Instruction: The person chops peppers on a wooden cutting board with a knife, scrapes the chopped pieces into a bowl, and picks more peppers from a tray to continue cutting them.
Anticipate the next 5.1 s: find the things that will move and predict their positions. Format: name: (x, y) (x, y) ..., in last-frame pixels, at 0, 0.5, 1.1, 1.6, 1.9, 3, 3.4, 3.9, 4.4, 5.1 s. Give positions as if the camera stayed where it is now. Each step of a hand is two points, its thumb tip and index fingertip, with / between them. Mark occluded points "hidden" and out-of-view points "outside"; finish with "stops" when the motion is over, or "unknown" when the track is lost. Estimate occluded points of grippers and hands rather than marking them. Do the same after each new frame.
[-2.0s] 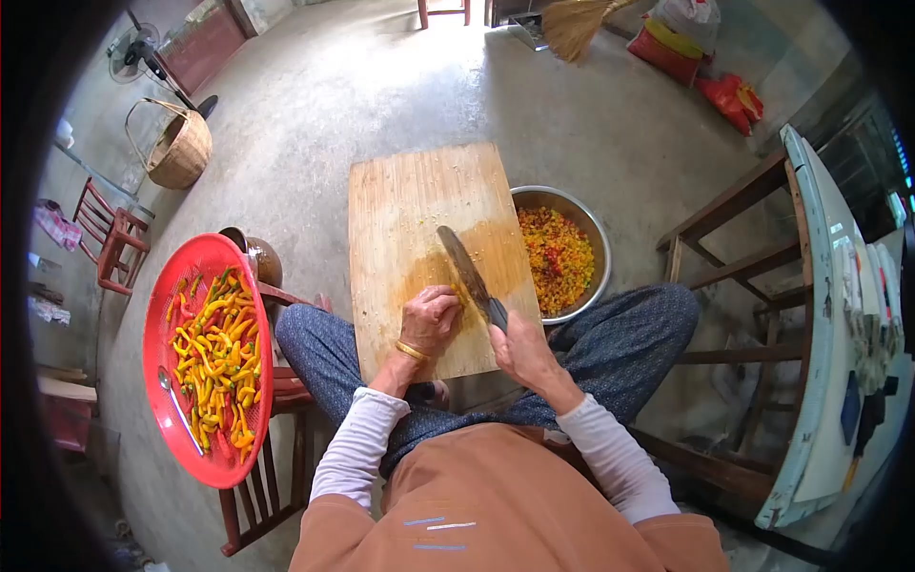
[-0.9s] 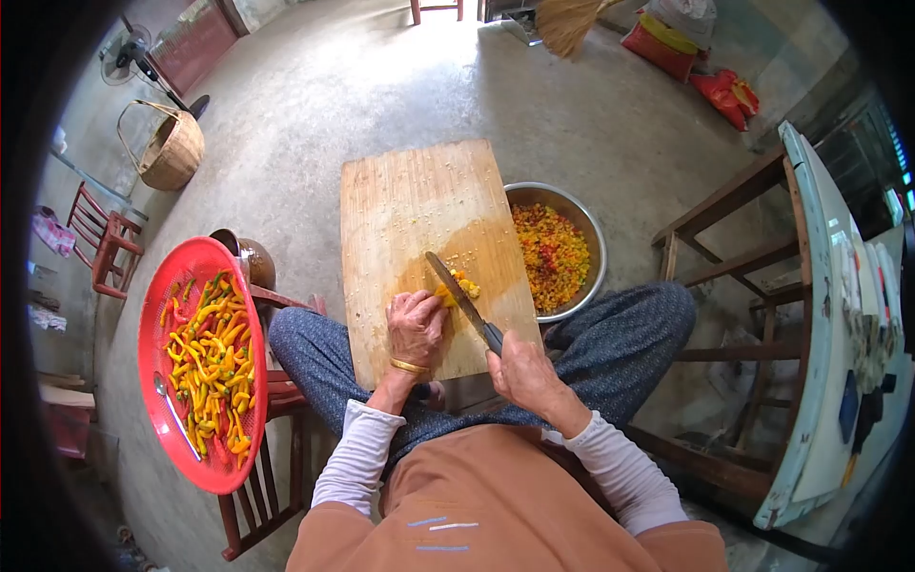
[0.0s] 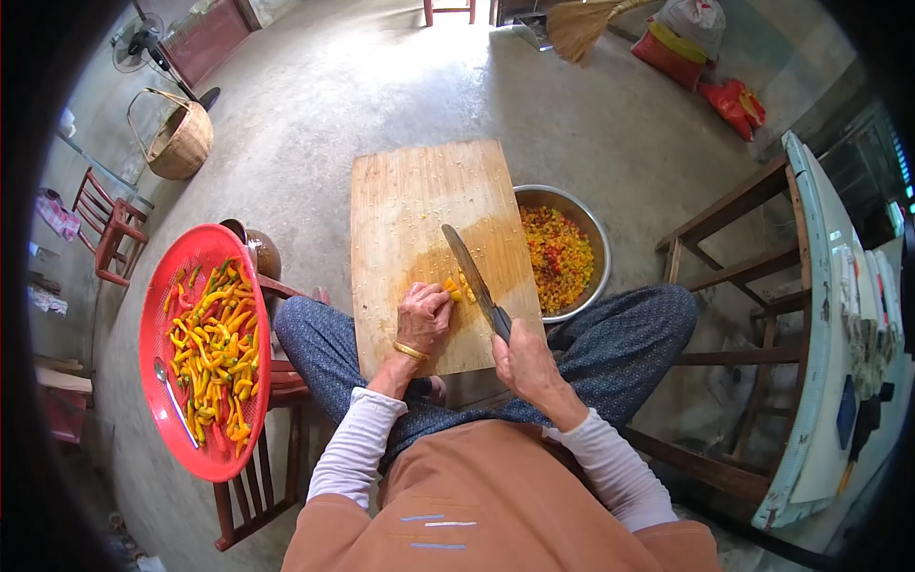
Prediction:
kitchen cleaver with dark handle: (473, 279) (461, 293) (466, 299) (444, 270) (464, 296) (462, 302) (457, 295) (463, 287) (452, 282) (460, 297)
right hand: (494, 339)/(510, 337) (482, 354)/(500, 349) (493, 361)/(511, 354) (465, 323)/(481, 320) (490, 353)/(507, 347) (495, 359)/(509, 356) (482, 349)/(498, 344) (493, 343)/(508, 339) (476, 333)/(491, 332) (497, 347)/(511, 346)

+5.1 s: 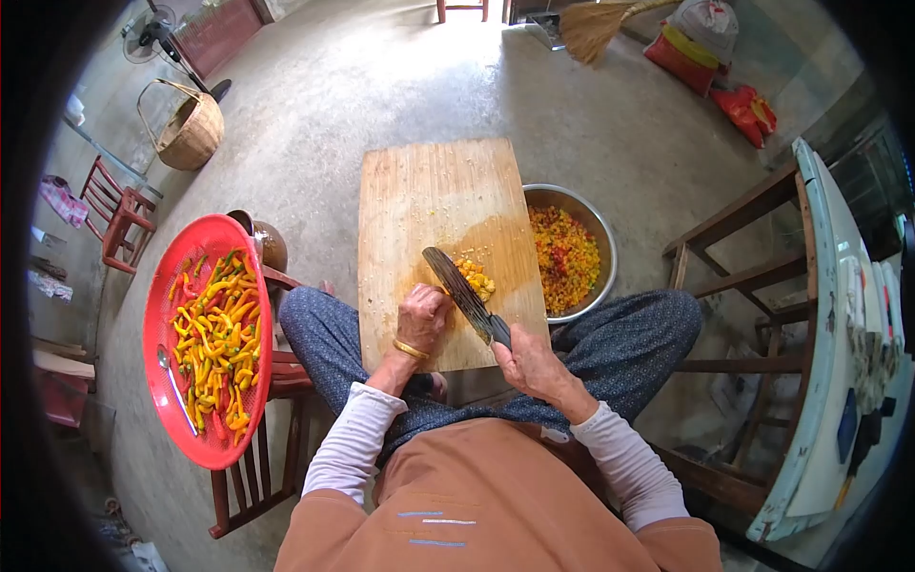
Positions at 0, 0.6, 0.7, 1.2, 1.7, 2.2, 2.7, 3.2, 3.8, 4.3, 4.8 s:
kitchen cleaver with dark handle: (463, 295) (462, 274) (468, 279) (462, 291) (464, 261) (474, 289) (573, 245) (409, 306) (516, 256) (522, 262) (517, 263)
bunch of yellow peppers: (446, 293) (453, 292) (456, 294) (449, 294) (456, 287) (486, 279) hidden hidden hidden hidden hidden
left hand: (450, 303)/(446, 305) (447, 304)/(448, 303) (446, 304)/(447, 304) (444, 303)/(444, 305) (443, 302)/(447, 300) (393, 280)/(392, 277) (295, 295)/(294, 288) (214, 337)/(210, 327) (205, 354)/(198, 346) (244, 317)/(237, 297) (243, 315)/(237, 299)
right hand: (498, 347)/(512, 345) (485, 328)/(500, 326) (491, 334)/(506, 331) (497, 340)/(510, 339) (484, 317)/(499, 316) (502, 343)/(513, 340) (571, 286)/(584, 291) (441, 351)/(450, 349) (527, 302)/(530, 315) (539, 308)/(541, 319) (533, 311)/(534, 321)

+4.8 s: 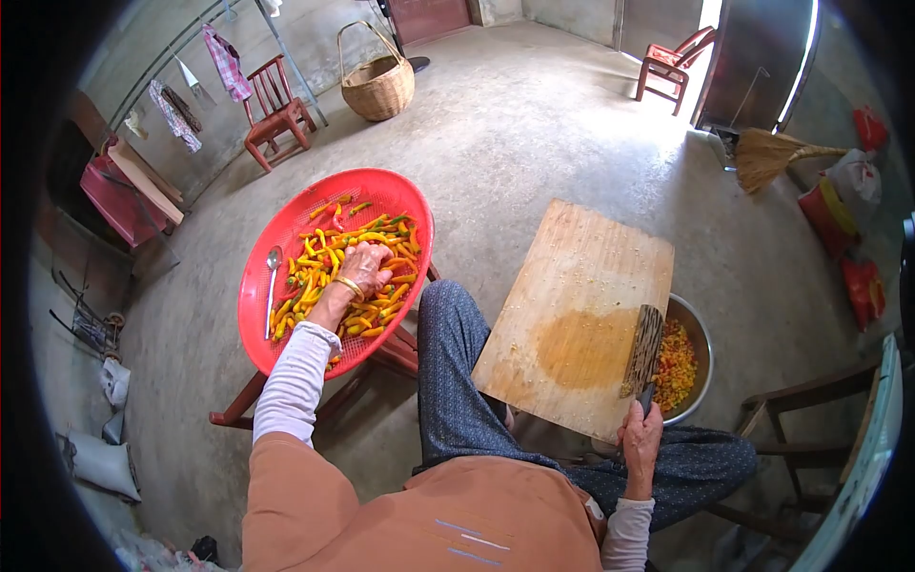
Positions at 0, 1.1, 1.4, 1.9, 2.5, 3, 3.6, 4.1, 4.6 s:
kitchen cleaver with dark handle: (645, 357) (610, 359) (597, 362) (599, 346) (589, 344) (594, 363) (597, 341) (585, 358) (598, 354)
bunch of orange-yellow peppers: (380, 265) (575, 349) (577, 348) (578, 351) (575, 351) (575, 353) stops
left hand: (385, 273)/(387, 257) (573, 365)/(575, 341) (572, 359)/(573, 351) (572, 361)/(573, 357) (572, 362)/(572, 357) (574, 363)/(574, 359) (572, 363)/(573, 359) (573, 365)/(574, 361) (565, 372)/(576, 362)
right hand: (637, 402)/(633, 410) (606, 414)/(612, 414) (595, 420)/(609, 420) (595, 400)/(609, 403) (585, 401)/(599, 403) (594, 419)/(607, 422) (592, 395)/(606, 398) (581, 414)/(596, 416) (598, 414)/(611, 415)

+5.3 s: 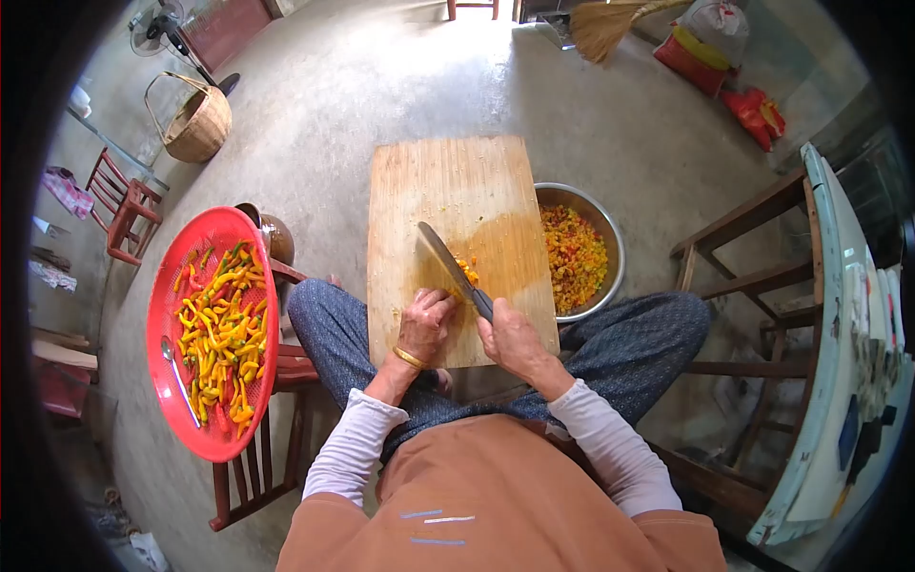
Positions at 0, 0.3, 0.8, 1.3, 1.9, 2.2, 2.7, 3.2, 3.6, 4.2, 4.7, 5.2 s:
kitchen cleaver with dark handle: (453, 269) (468, 297) (446, 273) (470, 294) (472, 277) (471, 295) (446, 264) (476, 291) (469, 298) (468, 289) (452, 278) (474, 290)
right hand: (481, 321)/(496, 316) (503, 355)/(518, 348) (477, 330)/(492, 326) (504, 353)/(518, 345) (504, 337)/(518, 330) (509, 351)/(522, 347) (474, 313)/(489, 309) (507, 350)/(522, 341) (508, 351)/(522, 346) (505, 342)/(518, 339) (486, 325)/(499, 324) (512, 343)/(524, 338)

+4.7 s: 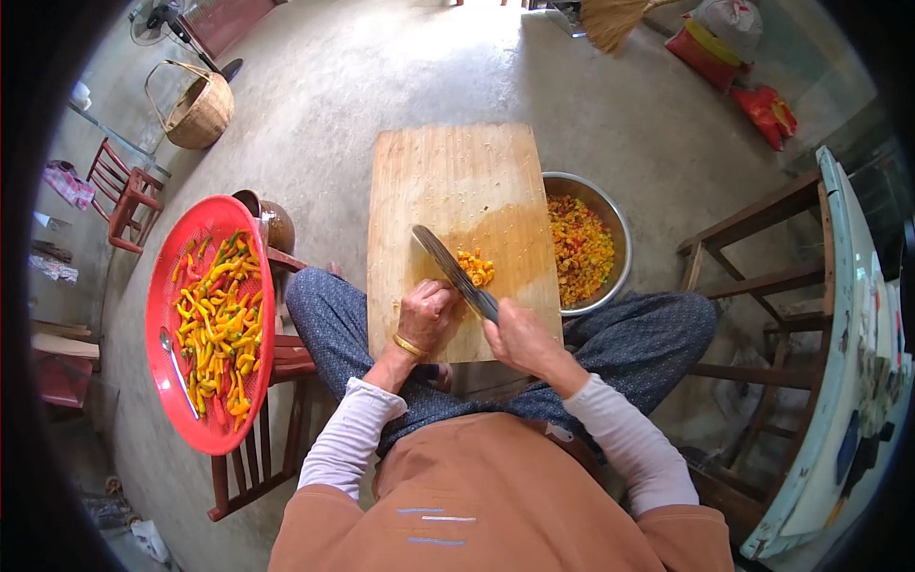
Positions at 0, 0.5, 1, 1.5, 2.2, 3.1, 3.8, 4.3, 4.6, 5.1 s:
kitchen cleaver with dark handle: (453, 272) (476, 285) (458, 280) (473, 296) (484, 291) (475, 292) (476, 287) (476, 283) (454, 265) (491, 277)
left hand: (457, 303)/(456, 298) (455, 304)/(454, 301) (454, 302)/(454, 300) (454, 306)/(456, 300) (458, 301)/(456, 293) (459, 297)/(457, 293) (463, 297)/(458, 291) (464, 295)/(461, 290) (462, 299)/(461, 292) (457, 294)/(451, 273)
right hand: (488, 322)/(500, 320) (513, 341)/(526, 336) (498, 327)/(510, 324) (512, 343)/(525, 335) stops

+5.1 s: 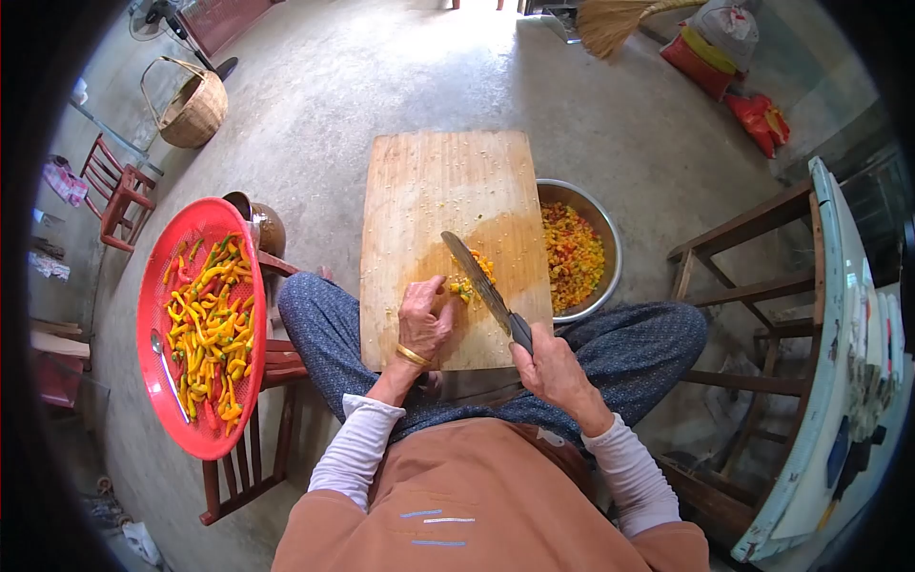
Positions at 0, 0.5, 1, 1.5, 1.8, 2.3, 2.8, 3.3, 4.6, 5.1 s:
kitchen cleaver with dark handle: (483, 286) (472, 296) (472, 293) (463, 288) (483, 272) (482, 277) (479, 266) (526, 260) (536, 260) (471, 277)
left hand: (449, 302)/(444, 281) (449, 308)/(448, 294) (461, 301)/(456, 292) (461, 302)/(457, 294) (455, 301)/(452, 296) (391, 280)/(359, 258) (389, 284)/(363, 261) (390, 284)/(365, 263) (254, 343)/(247, 336) (208, 358)/(196, 334)
right hand: (516, 347)/(530, 340) (506, 351)/(521, 343) (509, 349)/(524, 344) (490, 347)/(508, 340) (511, 333)/(529, 325) (511, 335)/(529, 330) (504, 331)/(519, 323) (542, 315)/(556, 313) (548, 318)/(555, 316) (495, 330)/(504, 329)

